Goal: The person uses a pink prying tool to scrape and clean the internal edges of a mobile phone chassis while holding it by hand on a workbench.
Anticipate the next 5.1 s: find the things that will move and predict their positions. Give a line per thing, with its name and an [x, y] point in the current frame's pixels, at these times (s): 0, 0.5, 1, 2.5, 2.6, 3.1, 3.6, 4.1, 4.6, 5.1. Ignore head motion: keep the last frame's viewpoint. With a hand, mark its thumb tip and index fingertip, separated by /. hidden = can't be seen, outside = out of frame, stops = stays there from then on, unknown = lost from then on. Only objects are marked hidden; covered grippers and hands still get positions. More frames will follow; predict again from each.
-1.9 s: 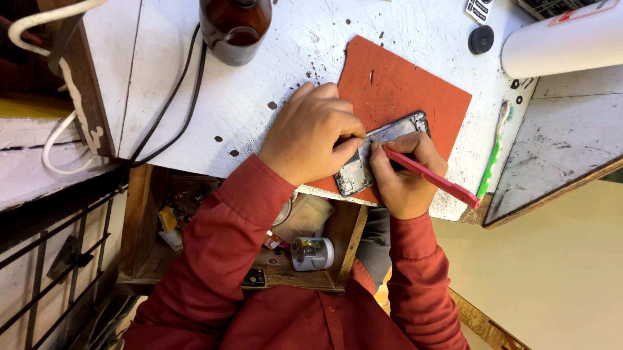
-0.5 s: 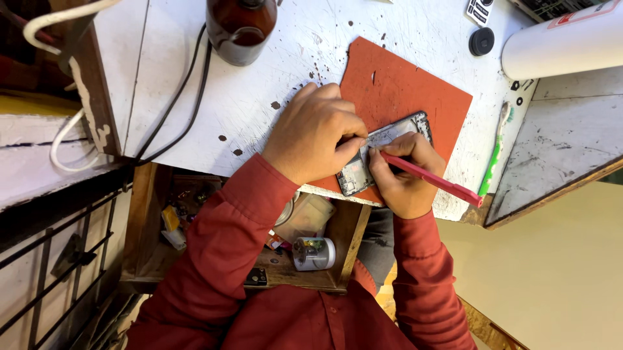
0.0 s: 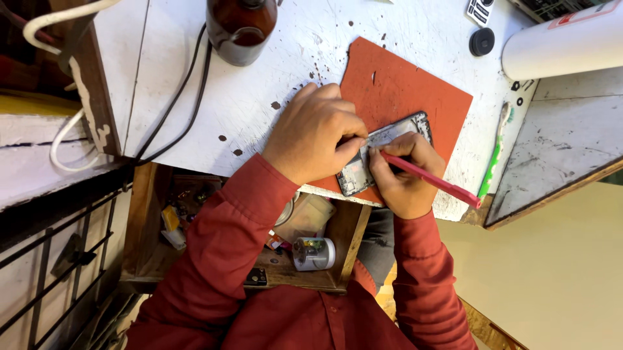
pink prying tool: [428, 178] [428, 176] [428, 174] [427, 176] [428, 176] [428, 173] [428, 173] [454, 177] [471, 179] [474, 172]
left hand: [362, 140]/[355, 141] [361, 139]/[354, 140] [360, 139]/[353, 140] [362, 141]/[356, 141] [362, 141]/[355, 141] [361, 140]/[354, 141] [361, 139]/[354, 140] [363, 140]/[355, 141] [380, 149]/[393, 138] [389, 151]/[385, 142]
right hand: [375, 148]/[392, 155] [375, 149]/[390, 154] [374, 149]/[391, 154] [376, 145]/[391, 152] [374, 146]/[390, 153] [375, 146]/[391, 152] [377, 142]/[393, 151] [392, 142]/[408, 151] [426, 134]/[443, 143] [443, 130]/[449, 134]

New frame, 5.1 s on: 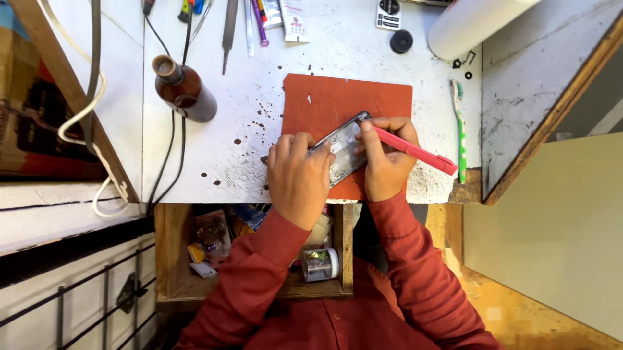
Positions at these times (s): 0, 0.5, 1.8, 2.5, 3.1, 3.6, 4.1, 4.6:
pink prying tool: [411, 150] [428, 152] [419, 161] [412, 163] [442, 162] stops
left hand: [332, 156]/[327, 150] [313, 149]/[306, 151] [364, 238]/[364, 221] [329, 161]/[327, 150] [377, 264]/[374, 248] [289, 173]/[273, 179] [319, 198]/[302, 173] [320, 196]/[312, 174]
right hand: [368, 125]/[377, 126] [382, 123]/[392, 125] [377, 146]/[386, 147] [366, 148]/[376, 150] [399, 142]/[406, 143] [400, 144]/[408, 146] [394, 143]/[403, 146] [394, 143]/[403, 144]

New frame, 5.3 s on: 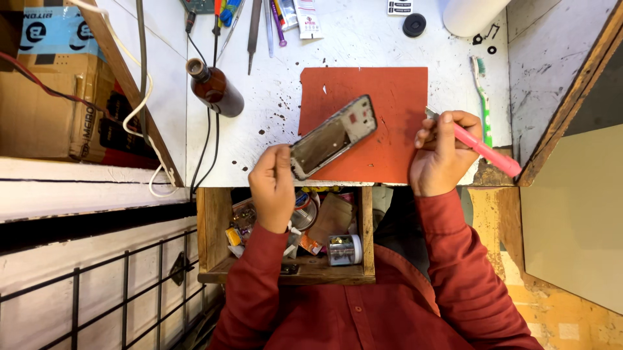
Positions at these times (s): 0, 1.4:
pink prying tool: [477, 145] [470, 253]
mobile phone chassis: [333, 137] [376, 216]
left hand: [289, 150]/[296, 150] [306, 198]/[335, 202]
right hand: [448, 116]/[451, 119] [446, 219]/[438, 197]

